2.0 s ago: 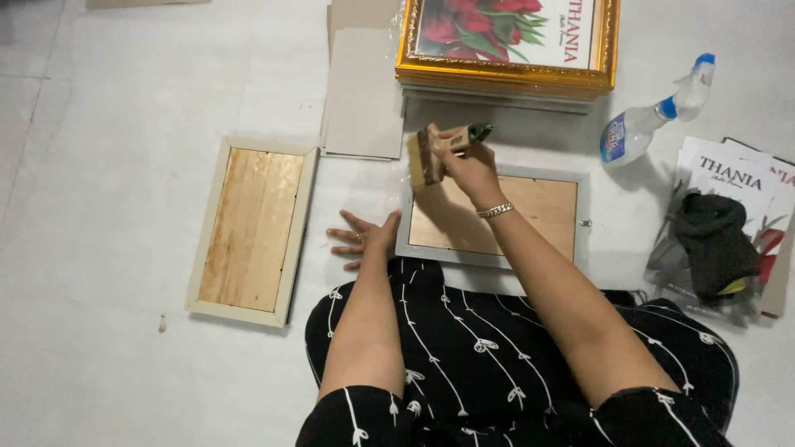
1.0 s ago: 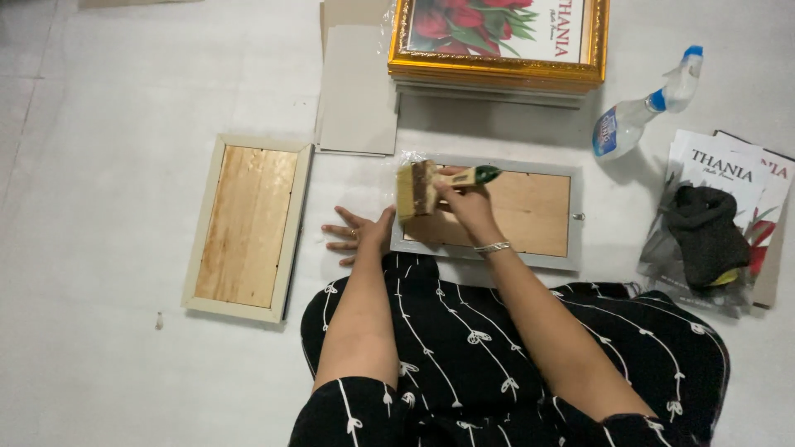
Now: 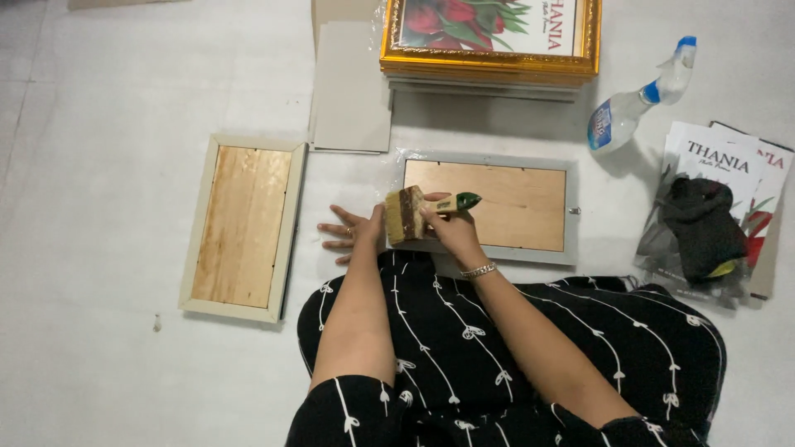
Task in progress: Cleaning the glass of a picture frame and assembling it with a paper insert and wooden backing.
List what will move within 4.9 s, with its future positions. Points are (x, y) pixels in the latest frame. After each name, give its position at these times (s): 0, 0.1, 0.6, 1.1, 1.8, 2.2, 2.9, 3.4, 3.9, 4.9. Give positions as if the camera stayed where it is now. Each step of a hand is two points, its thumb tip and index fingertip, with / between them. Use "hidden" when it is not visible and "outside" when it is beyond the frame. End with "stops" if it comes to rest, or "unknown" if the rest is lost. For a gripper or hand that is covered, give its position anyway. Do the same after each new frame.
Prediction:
wide paintbrush with green-tipped handle: (425, 210) (442, 213) (566, 213) (493, 210) (427, 171) (609, 171) (543, 181) (557, 137) (511, 132) (439, 152)
right hand: (423, 212)/(427, 199) (438, 217)/(441, 204) (555, 221)/(558, 203) (488, 215)/(495, 209) (427, 168)/(432, 155) (607, 168)/(612, 156) (541, 178)/(543, 163) (550, 140)/(554, 129) (507, 131)/(511, 121) (432, 152)/(437, 146)

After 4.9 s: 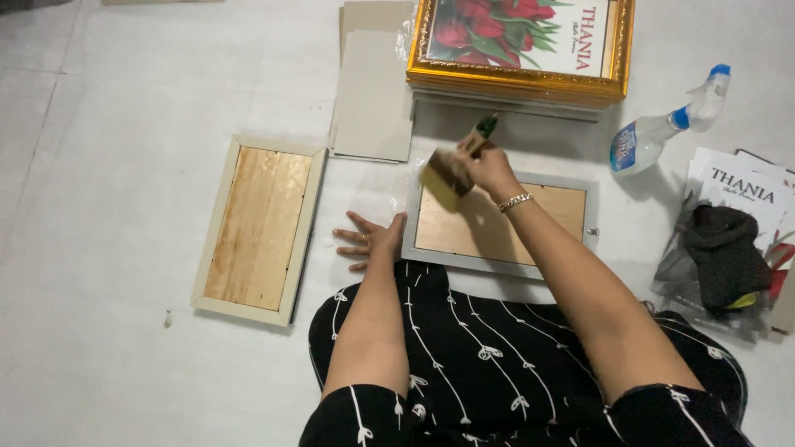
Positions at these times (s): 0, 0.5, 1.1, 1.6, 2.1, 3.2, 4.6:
wide paintbrush with green-tipped handle: (458, 161) (485, 179) (479, 201) (628, 227) (467, 228) (643, 226) (676, 235)
gold picture frame with wooden backing and grey tulip insert: (501, 221) (501, 221) (501, 221) (501, 221) (501, 221) (501, 221) (536, 197)
left hand: (403, 213)/(347, 215) (401, 211)/(343, 213) (402, 210)/(347, 211) (402, 207)/(346, 212) (399, 206)/(343, 209) (396, 206)/(340, 211) (414, 193)/(416, 177)
right hand: (452, 161)/(456, 155) (486, 173)/(496, 167) (476, 203)/(489, 196) (628, 225)/(632, 234) (459, 224)/(468, 215) (611, 235)/(605, 226) (655, 217)/(649, 210)

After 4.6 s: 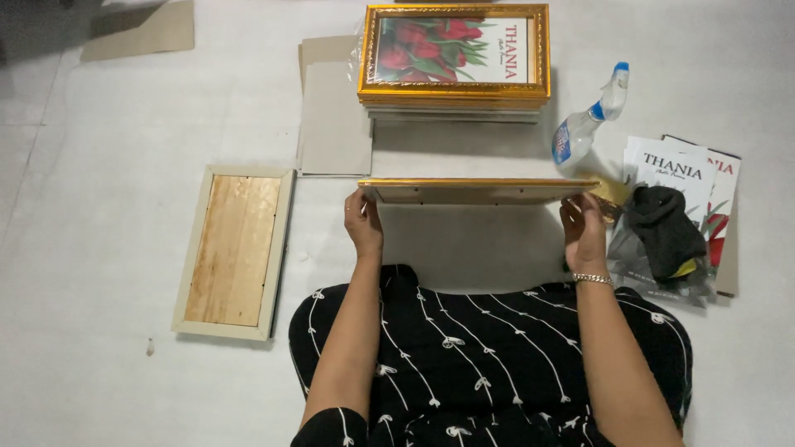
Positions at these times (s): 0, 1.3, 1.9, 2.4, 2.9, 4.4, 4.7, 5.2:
wide paintbrush with green-tipped handle: (601, 209) (601, 209) (601, 209) (601, 209) (583, 204) (526, 152) (508, 206) (521, 207)
gold picture frame with wooden backing and grey tulip insert: (476, 191) (459, 210) (459, 209) (448, 212) stops
left hand: (370, 202)/(370, 186) (389, 210)/(377, 212) (418, 243)/(409, 259) (405, 259)/(387, 262) (386, 251)/(369, 255) (362, 210)/(358, 211) (373, 214)/(361, 217) (374, 211)/(366, 213)
right hand: (585, 197)/(580, 192) (533, 218)/(544, 210) (529, 221)/(534, 210) (528, 225)/(531, 219) (553, 234)/(575, 221) (527, 151)/(540, 139) (519, 217)/(522, 213) (539, 223)/(537, 208)

